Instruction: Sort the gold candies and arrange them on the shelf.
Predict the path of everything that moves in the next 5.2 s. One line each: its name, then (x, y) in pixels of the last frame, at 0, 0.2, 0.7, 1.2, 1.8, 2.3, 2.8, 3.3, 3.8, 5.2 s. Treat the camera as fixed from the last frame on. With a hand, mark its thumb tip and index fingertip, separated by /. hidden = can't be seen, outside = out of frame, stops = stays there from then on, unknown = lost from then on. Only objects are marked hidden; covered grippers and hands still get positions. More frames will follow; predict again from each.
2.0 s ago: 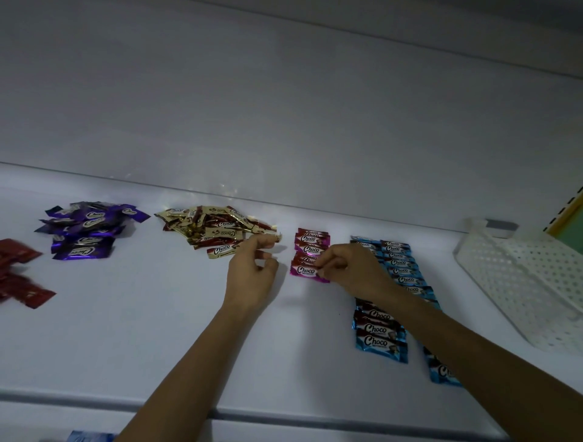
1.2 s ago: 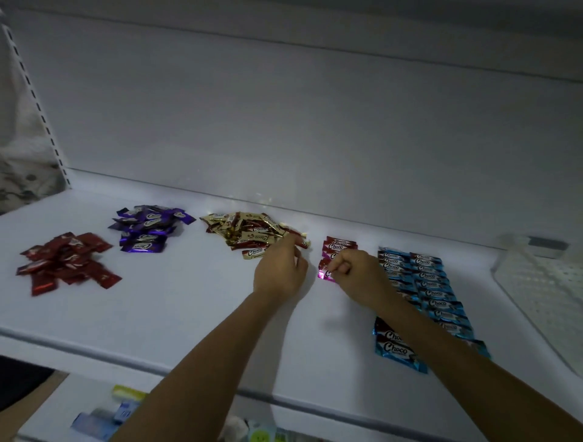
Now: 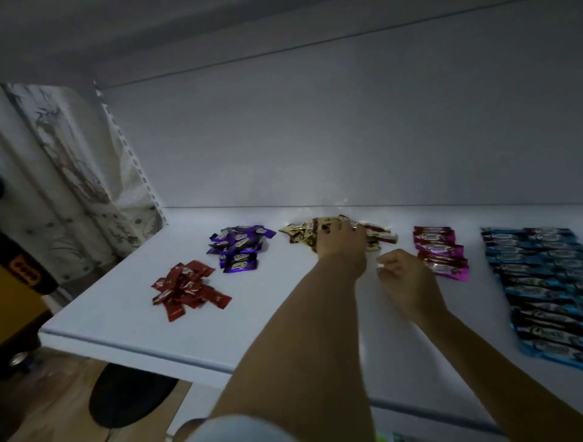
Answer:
bunch of gold candies: (339, 233) (340, 237) (346, 239) (343, 242) (330, 235) (326, 262) (299, 227) (302, 250) (293, 248) (328, 227)
left hand: (357, 252)/(356, 225) (357, 243)/(356, 219) (353, 237)/(338, 217) (345, 240)/(333, 220) (348, 254)/(333, 228) (309, 261)/(313, 246) (289, 234)/(284, 224) (285, 252)/(282, 240) (278, 248)/(274, 236) (297, 211)/(320, 220)
right hand: (382, 270)/(379, 259) (372, 258)/(367, 253) (360, 239)/(361, 228) (354, 243)/(351, 228) (345, 222)/(337, 225) (336, 255)/(335, 246) (333, 247)/(330, 243) (299, 231)/(315, 226) (291, 248)/(297, 238) (304, 212)/(306, 199)

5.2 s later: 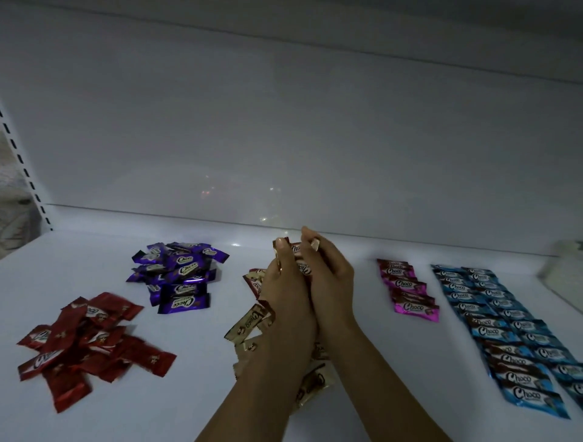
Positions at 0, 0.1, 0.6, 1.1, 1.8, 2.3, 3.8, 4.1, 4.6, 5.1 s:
bunch of gold candies: (296, 253) (304, 255) (311, 261) (299, 260) (307, 264) (296, 258) (295, 255) (296, 255) (302, 256) (291, 253)
gold Choco candy: hidden hidden (346, 268) (332, 257) (337, 258) stops
gold Choco candy: hidden hidden hidden hidden (326, 280) (330, 314) (335, 268) (341, 268) stops
gold Choco candy: hidden hidden hidden hidden hidden hidden (314, 281) (311, 284) (334, 277) (360, 257)
left hand: (284, 238)/(313, 252) (285, 237)/(310, 246) (295, 233)/(313, 252) (279, 235)/(309, 243) (298, 243)/(306, 245) (289, 238)/(300, 247) (295, 241)/(301, 246) (294, 241)/(300, 245) (304, 245)/(309, 250) (299, 246)/(302, 250)
right hand: (299, 242)/(300, 225) (311, 242)/(309, 230) (349, 263)/(358, 249) (342, 244)/(331, 261) (318, 260)/(316, 259) (325, 317)/(331, 307) (349, 272)/(334, 265) (321, 294)/(307, 297) (333, 265)/(331, 264) (359, 249)/(355, 247)

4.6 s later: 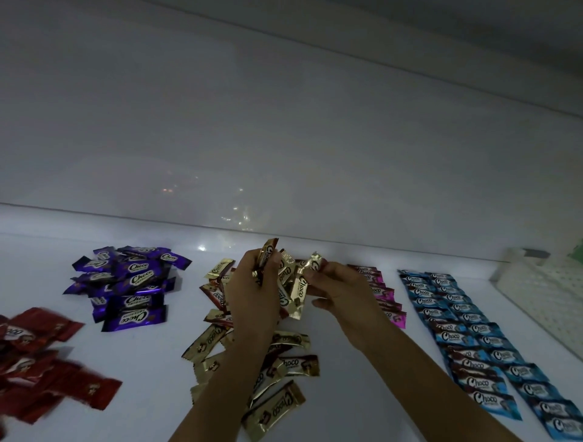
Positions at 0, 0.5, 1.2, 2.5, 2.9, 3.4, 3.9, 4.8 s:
bunch of gold candies: (271, 262) (259, 260) (266, 260) (276, 263) (267, 260) (300, 271) (281, 265) (272, 263)
gold Choco candy: (304, 284) (330, 263) (305, 284) (320, 284) stops
gold Choco candy: hidden hidden hidden (322, 323) (312, 292) (318, 294) (325, 297) (325, 297)
gold Choco candy: hidden hidden hidden hidden hidden (323, 283) (351, 278) (319, 314)
left hand: (273, 252)/(278, 256) (267, 252)/(271, 256) (272, 248)/(279, 255) (276, 257)/(274, 257) (272, 251)/(275, 262) (310, 266)/(316, 271) (288, 261)/(294, 272) (278, 260)/(283, 278)
right hand: (304, 272)/(301, 270) (330, 255)/(325, 253) (322, 295)/(307, 283) (343, 326)/(327, 318) (320, 304)/(306, 283) (329, 285)/(321, 284) (367, 275)/(359, 275) (328, 326)/(314, 307)

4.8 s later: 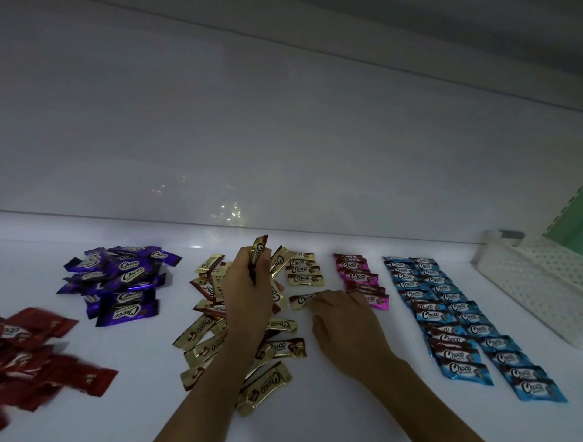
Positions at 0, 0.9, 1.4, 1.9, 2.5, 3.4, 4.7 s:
bunch of gold candies: (258, 253) (275, 259) (266, 255) (260, 252) (266, 255) (266, 254) (297, 325)
gold Choco candy: hidden (336, 271) (307, 304) (308, 299) stops
gold Choco candy: hidden hidden hidden (298, 281) (332, 309) (322, 321) hidden
left hand: (264, 250)/(268, 267) (285, 255)/(287, 264) (273, 250)/(279, 265) (268, 249)/(272, 264) (273, 251)/(279, 265) (272, 251)/(276, 264) (313, 318)/(323, 326)
right hand: (314, 310)/(301, 294) (337, 269)/(335, 265) (321, 316)/(307, 296) (309, 299)/(310, 296) (348, 307)/(347, 304) (321, 318)/(309, 310) (341, 307)/(336, 312)

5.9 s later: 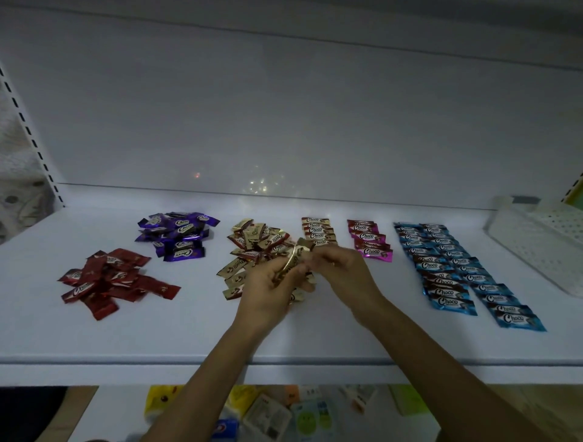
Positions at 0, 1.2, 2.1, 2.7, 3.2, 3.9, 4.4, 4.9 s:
gold Choco candy: (299, 252) (340, 298) (337, 284) (334, 275) stops
gold Choco candy: hidden hidden (301, 275) (337, 288) stops
handful of gold candies: hidden hidden hidden (269, 274) (273, 271) (266, 268) (252, 253) (237, 231)
left hand: (305, 265)/(310, 266) (289, 252)/(303, 255) (255, 229)/(289, 228) (309, 296)/(308, 265) (297, 292)/(287, 245) (283, 280)/(275, 251) (262, 256)/(264, 244) (243, 231)/(244, 223)
right hand: (304, 252)/(301, 260) (356, 296)/(335, 288) (308, 285)/(314, 283) (359, 292)/(345, 283) (359, 292)/(342, 278) (276, 251)/(265, 241) (265, 229)/(259, 225) (270, 221)/(265, 219)

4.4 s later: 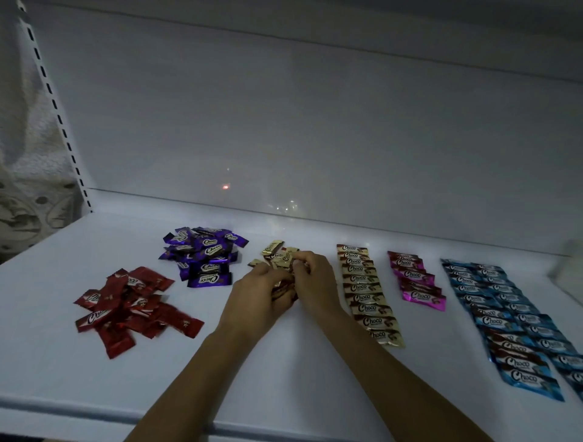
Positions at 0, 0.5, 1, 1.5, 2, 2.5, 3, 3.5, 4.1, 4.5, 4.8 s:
handful of gold candies: (283, 284) (270, 262) (309, 307) (299, 309) (329, 313) (338, 311) (335, 308) (338, 310) (347, 325) (328, 312) (332, 313)
gold Choco candy: hidden hidden (320, 283) (350, 279) (397, 364) (400, 369) (405, 376) stops
gold Choco candy: hidden hidden hidden hidden hidden (358, 359) (400, 379) (393, 385) (404, 388) stops
gold Choco candy: hidden hidden hidden hidden hidden hidden hidden hidden (375, 310) (382, 303) (417, 329)
left hand: (296, 291)/(298, 276) (278, 262)/(279, 252) (306, 278)/(321, 279) (304, 277)/(310, 278) (343, 293)/(346, 289) (355, 298)/(355, 289) (351, 301)/(343, 288) (355, 305)/(347, 291) (362, 304)/(374, 296) (338, 294)/(355, 307) (345, 295)/(352, 311)
right hand: (299, 258)/(292, 252) (310, 254)/(305, 251) (325, 304)/(325, 299) (342, 279)/(341, 283) (394, 355)/(389, 340) (342, 356)/(345, 348) (403, 367)/(391, 359) (416, 392)/(388, 379) (376, 318)/(368, 326) (391, 305)/(384, 304) (423, 317)/(419, 324)

